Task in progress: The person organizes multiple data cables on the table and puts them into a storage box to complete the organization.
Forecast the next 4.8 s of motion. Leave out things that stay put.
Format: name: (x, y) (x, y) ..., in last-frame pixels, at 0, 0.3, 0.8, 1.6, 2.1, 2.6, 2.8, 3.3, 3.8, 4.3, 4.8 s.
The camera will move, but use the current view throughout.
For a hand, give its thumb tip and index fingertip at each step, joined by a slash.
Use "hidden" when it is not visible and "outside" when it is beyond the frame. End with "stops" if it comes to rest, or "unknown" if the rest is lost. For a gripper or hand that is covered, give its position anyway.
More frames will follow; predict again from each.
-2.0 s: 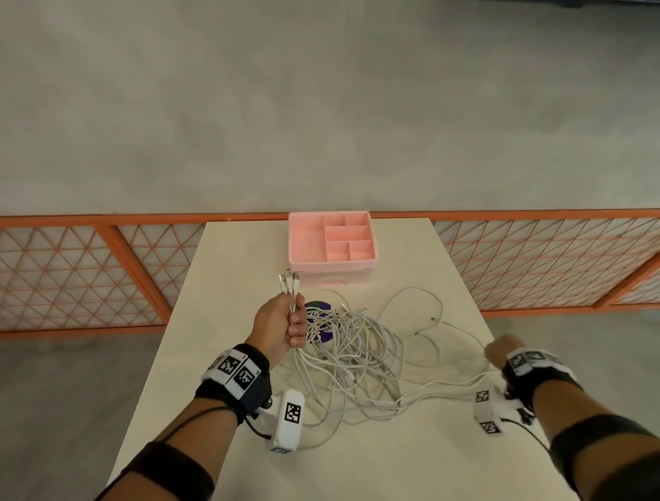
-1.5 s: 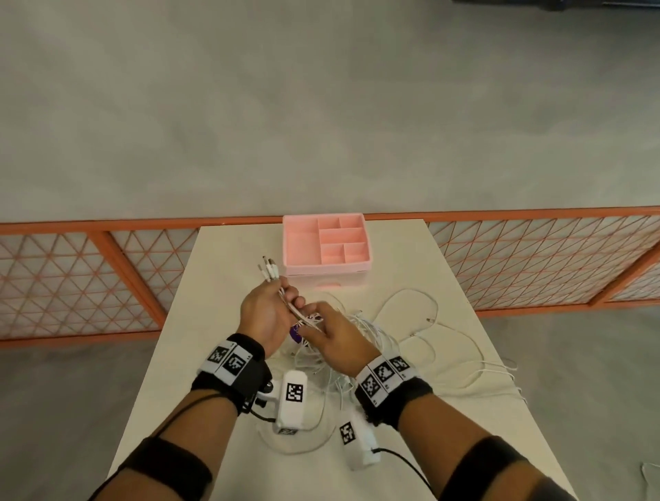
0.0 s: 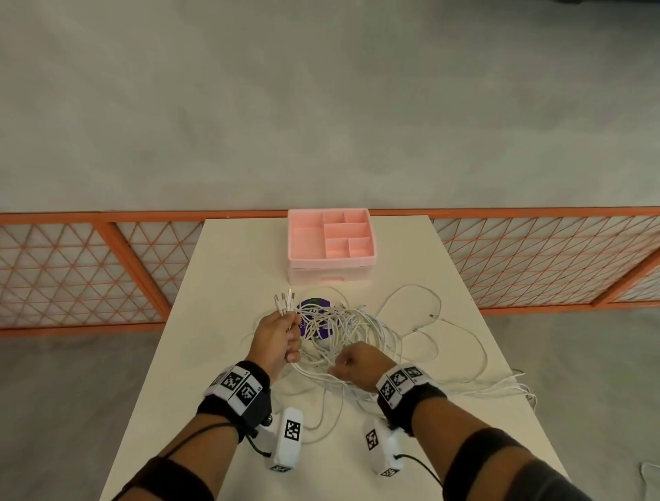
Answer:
bundle of white data cables: (315, 367) (317, 368) (323, 365) (317, 352) (317, 349) (322, 351) (325, 339) (329, 346) (333, 347) (348, 351) (343, 344)
left hand: (290, 316)/(297, 323) (291, 317)/(297, 323) (290, 311)/(298, 316) (305, 301)/(315, 306) (282, 291)/(296, 301) (276, 272)/(285, 283) (299, 265)/(304, 273) (322, 271)/(323, 277) (312, 271)/(315, 276) (340, 278)/(348, 280) (320, 259)/(328, 267)
right hand: (328, 370)/(341, 377) (354, 295)/(354, 302) (373, 214)/(386, 221) (319, 293)/(319, 293) (314, 319)/(308, 320) (361, 314)/(356, 318) (340, 286)/(326, 288) (340, 277)/(344, 263) (372, 293)/(354, 293) (366, 281)/(364, 273) (403, 266)/(396, 268)

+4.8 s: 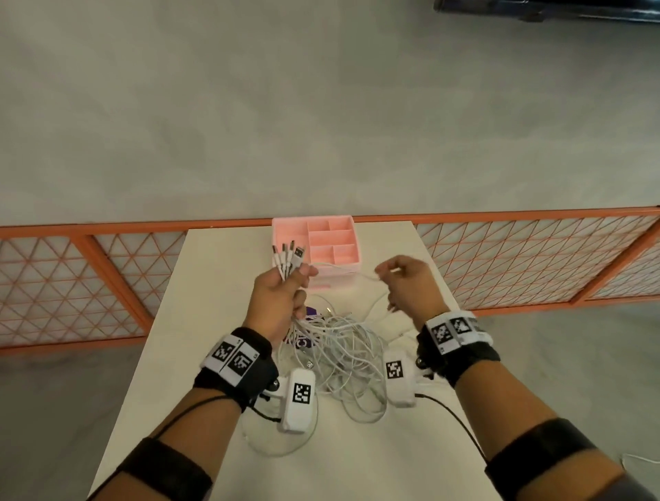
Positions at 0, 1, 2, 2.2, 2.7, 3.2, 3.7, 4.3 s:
bundle of white data cables: (328, 353) (325, 369) (339, 372) (346, 364) (328, 342) (362, 369) (341, 420) (306, 409)
left hand: (303, 269)/(311, 276) (296, 307)/(304, 314) (305, 292)/(308, 312) (324, 277)/(328, 296) (258, 265)/(267, 282) (272, 311)/(275, 328) (290, 334)/(288, 354) (290, 333)/(290, 355)
right hand: (386, 273)/(379, 275) (420, 272)/(416, 267) (496, 317)/(496, 320) (369, 308)/(369, 299) (368, 362)/(384, 382) (513, 350)/(522, 369) (471, 396)/(475, 388) (355, 390)/(341, 385)

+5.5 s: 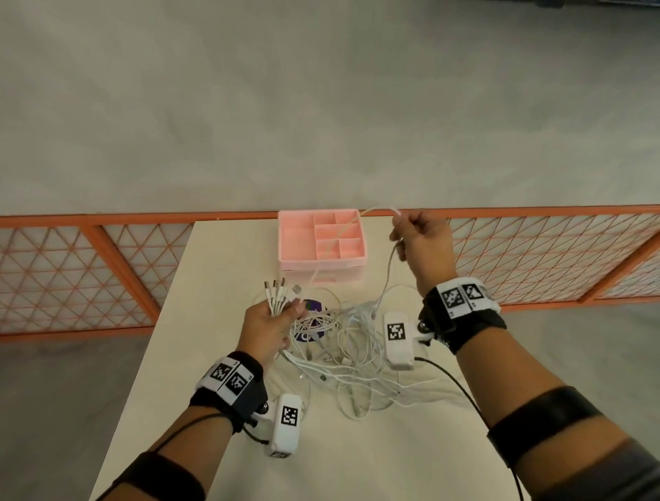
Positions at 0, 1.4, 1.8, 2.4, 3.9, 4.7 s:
bundle of white data cables: (325, 372) (327, 366) (323, 369) (330, 372) (313, 366) (309, 357)
left hand: (299, 306)/(299, 309) (322, 288)/(322, 294) (323, 305)/(317, 302) (307, 295)/(319, 303) (288, 293)/(305, 304) (219, 267)/(231, 282)
right hand: (400, 220)/(396, 226) (344, 233)/(346, 244) (331, 267)/(326, 280) (364, 262)/(353, 268) (303, 304)/(301, 320) (421, 334)/(423, 339)

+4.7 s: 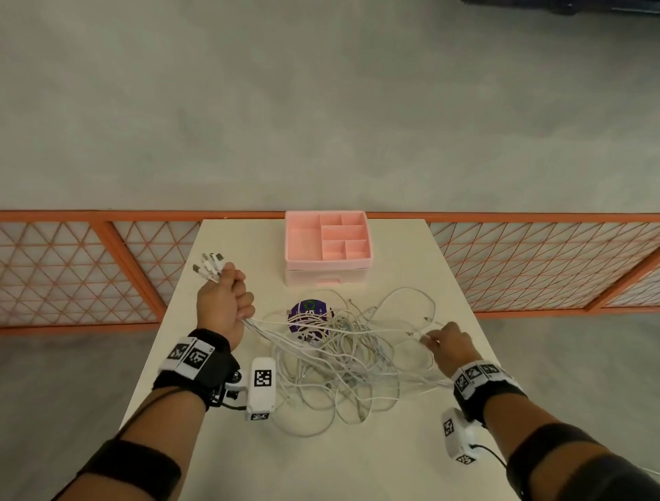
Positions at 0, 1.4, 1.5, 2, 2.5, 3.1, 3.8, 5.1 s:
bundle of white data cables: (315, 356) (335, 303) (325, 302) (366, 357) (340, 403) (327, 380) (338, 368) (335, 358)
left hand: (228, 265)/(239, 279) (302, 225)/(311, 249) (269, 227)/(278, 250) (271, 283)/(269, 304) (310, 317)/(306, 338) (305, 304)/(313, 324) (314, 287)/(321, 306) (318, 287)/(328, 299)
right hand: (426, 337)/(428, 342) (317, 326)/(335, 341) (337, 332)/(360, 350) (525, 340)/(533, 354) (399, 350)/(394, 355) (369, 351)/(358, 347) (361, 335)/(360, 335) (334, 274)/(333, 277)

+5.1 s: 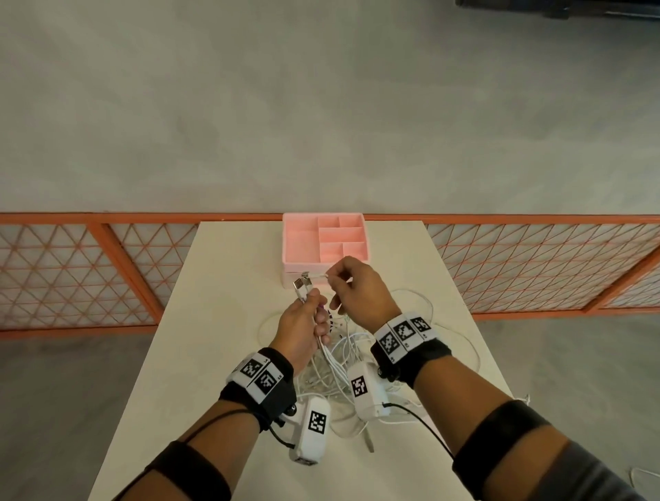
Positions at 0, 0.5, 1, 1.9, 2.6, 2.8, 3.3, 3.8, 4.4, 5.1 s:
bundle of white data cables: (332, 362) (330, 359) (333, 360) (337, 365) (334, 361) (333, 377) (337, 371) (338, 372) (332, 362) (343, 370)
left hand: (315, 290)/(325, 302) (300, 288)/(315, 305) (289, 284)/(303, 304) (327, 285)/(334, 292) (326, 303)/(320, 302) (324, 314)/(317, 313) (333, 310)/(326, 309) (332, 303)/(327, 306) (313, 291)/(301, 294) (293, 275)/(299, 289)
right hand: (331, 277)/(330, 280) (322, 321)/(319, 319) (343, 332)/(346, 335) (353, 265)/(340, 263) (333, 300)/(338, 321) (369, 241)/(358, 262) (367, 291)/(360, 261) (333, 279)/(335, 298) (381, 262)/(375, 269) (439, 256)/(437, 259)

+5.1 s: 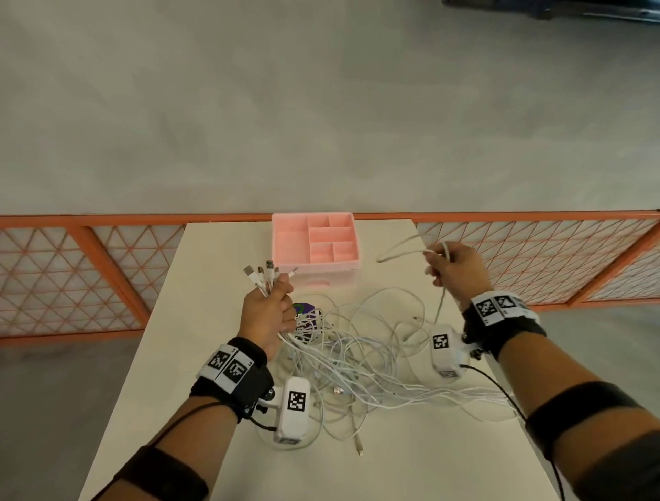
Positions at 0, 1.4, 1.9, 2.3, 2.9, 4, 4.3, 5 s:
bundle of white data cables: (335, 372) (337, 317) (344, 349) (350, 375) (329, 339) (324, 388) (316, 378) (330, 385)
left hand: (283, 277)/(289, 291) (217, 247)/(224, 250) (255, 258)/(260, 263) (307, 278)/(314, 285) (264, 273)/(269, 276) (273, 303)/(276, 309) (275, 291)/(280, 300) (295, 291)/(299, 304)
right hand: (429, 255)/(427, 258) (471, 358)/(486, 374) (526, 409)/(540, 393) (432, 343)/(442, 324) (367, 372)/(385, 387) (434, 345)/(415, 321) (318, 337)/(324, 349) (387, 254)/(374, 257)

